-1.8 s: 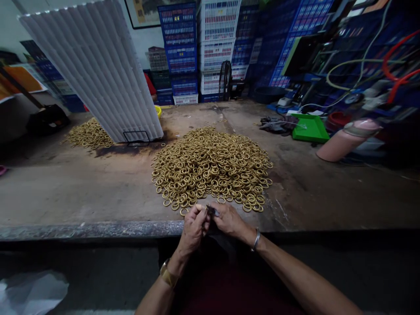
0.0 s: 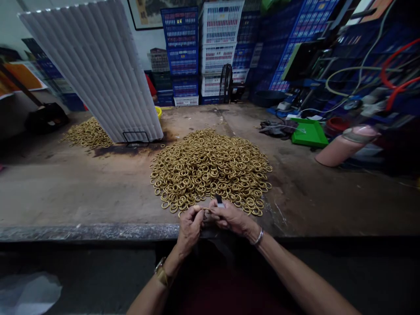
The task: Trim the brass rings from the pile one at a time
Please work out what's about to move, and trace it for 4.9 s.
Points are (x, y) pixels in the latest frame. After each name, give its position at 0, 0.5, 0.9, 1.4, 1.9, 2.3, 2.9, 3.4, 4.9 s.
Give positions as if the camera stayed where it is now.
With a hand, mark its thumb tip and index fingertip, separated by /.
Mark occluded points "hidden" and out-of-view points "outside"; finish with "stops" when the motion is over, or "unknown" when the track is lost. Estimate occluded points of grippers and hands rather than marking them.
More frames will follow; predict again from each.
small trimming knife: (220, 202) (215, 203) (217, 204) (210, 216) (207, 205) (199, 201) (222, 203) (218, 204) (210, 217)
brass ring: (206, 211) (206, 211) (206, 213) (203, 215) (201, 218) hidden hidden hidden hidden
brass ring: hidden hidden hidden hidden hidden hidden (208, 209) (206, 211) (202, 215)
left hand: (204, 211)/(208, 212) (206, 211)/(207, 217) (203, 213)/(203, 219) (203, 214)/(204, 219) (202, 219)/(204, 224) (186, 213)/(190, 217) (206, 208)/(209, 212) (206, 211)/(209, 219) (203, 214)/(202, 221)
right hand: (210, 209)/(213, 210) (205, 206)/(210, 211) (209, 208)/(209, 212) (210, 219)/(206, 223) (209, 208)/(205, 207) (203, 203)/(200, 202) (211, 207)/(213, 210) (208, 207)/(211, 212) (212, 219)/(208, 220)

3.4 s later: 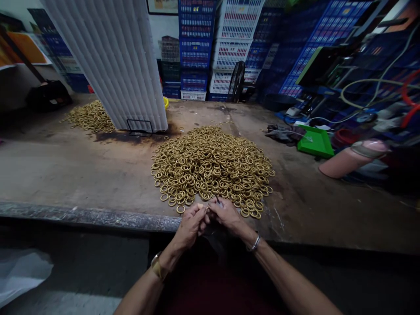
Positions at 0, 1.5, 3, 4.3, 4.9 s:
small trimming knife: (219, 202) (208, 214) (223, 198) (223, 194) (213, 207)
left hand: (206, 207)/(207, 216) (202, 211)/(201, 218) (209, 196)/(210, 198) (212, 198)/(211, 204) (210, 201)/(209, 206)
right hand: (208, 204)/(210, 209) (210, 216)/(206, 217) (214, 197)/(212, 199) (211, 194)/(212, 198) (216, 210)/(211, 211)

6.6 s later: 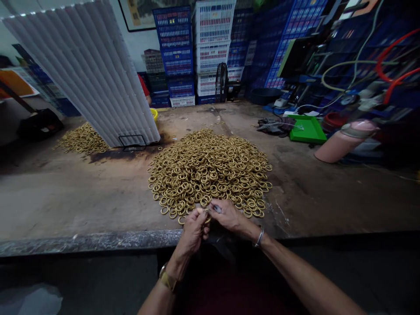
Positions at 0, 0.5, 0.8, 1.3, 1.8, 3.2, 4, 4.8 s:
small trimming knife: (216, 208) (220, 202) (220, 204) (217, 211) (212, 216) (217, 201) (218, 201) (211, 215)
brass ring: hidden hidden hidden hidden hidden (205, 205) (205, 210) (205, 215)
left hand: (207, 210)/(206, 217) (208, 210)/(211, 210) (207, 211)/(209, 217) (203, 210)/(203, 215) (205, 212)/(204, 218) (202, 207)/(202, 205) (204, 212)/(207, 214) (204, 211)/(206, 216)
right hand: (208, 210)/(212, 215) (209, 204)/(213, 209) (208, 206)/(213, 211) (213, 213)/(211, 217) (214, 219)/(209, 219) (206, 202)/(207, 205) (207, 204)/(210, 210) (213, 218)/(209, 220)

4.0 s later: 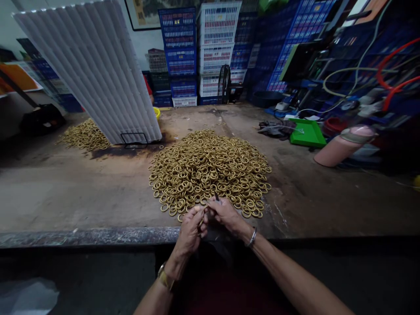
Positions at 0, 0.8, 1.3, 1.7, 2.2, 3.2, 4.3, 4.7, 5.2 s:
small trimming knife: (218, 199) (211, 214) (213, 203) (201, 200) (214, 204) (217, 210) (200, 201) (199, 202) (209, 206)
handful of brass rings: hidden hidden (197, 234) (193, 229) (195, 230) (200, 230) (188, 232) (190, 229) hidden
left hand: (204, 210)/(207, 212) (204, 209)/(205, 214) (200, 215)/(202, 219) (196, 215)/(197, 215) (199, 212)/(197, 211) (204, 211)/(204, 217) (192, 216)/(193, 214) (194, 214)/(193, 215) (201, 209)/(202, 213)
right hand: (207, 202)/(210, 209) (212, 216)/(209, 219) (215, 209)/(211, 206) (203, 204)/(204, 199) (209, 205)/(208, 206) (210, 209)/(210, 214) (202, 204)/(201, 201) (205, 207)/(202, 205) (204, 206)/(204, 207)

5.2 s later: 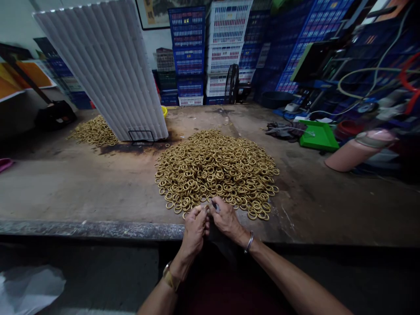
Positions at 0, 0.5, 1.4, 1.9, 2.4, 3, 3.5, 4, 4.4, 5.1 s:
small trimming knife: (215, 206) (218, 204) (212, 214) (202, 197) (210, 197) (221, 201) (218, 203) (215, 212) (212, 215) (210, 201)
brass ring: hidden hidden hidden hidden hidden (211, 211) (209, 210) (208, 210) (206, 214) (203, 214)
handful of brass rings: hidden hidden hidden (196, 230) (194, 225) (200, 218) hidden hidden hidden (200, 231)
left hand: (207, 208)/(208, 212) (210, 210)/(211, 214) (208, 210)/(207, 216) (198, 212)/(200, 216) (197, 211)/(197, 214) (209, 212)/(212, 212) (208, 210)/(210, 215) (207, 209)/(206, 215) (205, 210)/(206, 218) (203, 213)/(205, 219)
right hand: (210, 205)/(210, 206) (208, 204)/(210, 211) (214, 214)/(210, 215) (203, 201)/(204, 196) (210, 200)/(209, 199) (210, 205)/(213, 209) (208, 205)/(212, 212) (213, 213)/(211, 217) (215, 218)/(210, 217) (210, 205)/(208, 201)

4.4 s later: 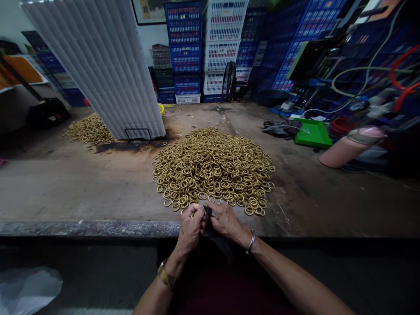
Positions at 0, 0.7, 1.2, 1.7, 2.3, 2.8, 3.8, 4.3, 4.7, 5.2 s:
small trimming knife: (209, 212) (207, 198) (202, 193) (210, 201) (214, 200) (216, 199) (212, 207) (211, 202) (208, 202) (222, 209)
handful of brass rings: hidden (198, 228) (193, 221) (195, 217) (197, 212) (196, 213) hidden hidden hidden hidden
left hand: (203, 207)/(203, 215) (201, 209)/(203, 216) (193, 208)/(195, 211) (201, 204)/(201, 202) (204, 206)/(206, 204) (205, 206)/(205, 211) (208, 212)/(207, 219) (213, 257)/(206, 266) unknown
right hand: (212, 214)/(207, 214) (208, 202)/(206, 198) (206, 197)/(205, 194) (209, 203)/(208, 200) (206, 199)/(208, 204) (207, 199)/(208, 204) (213, 211)/(209, 212) (209, 205)/(210, 201) (207, 207)/(208, 201) (215, 213)/(215, 212)

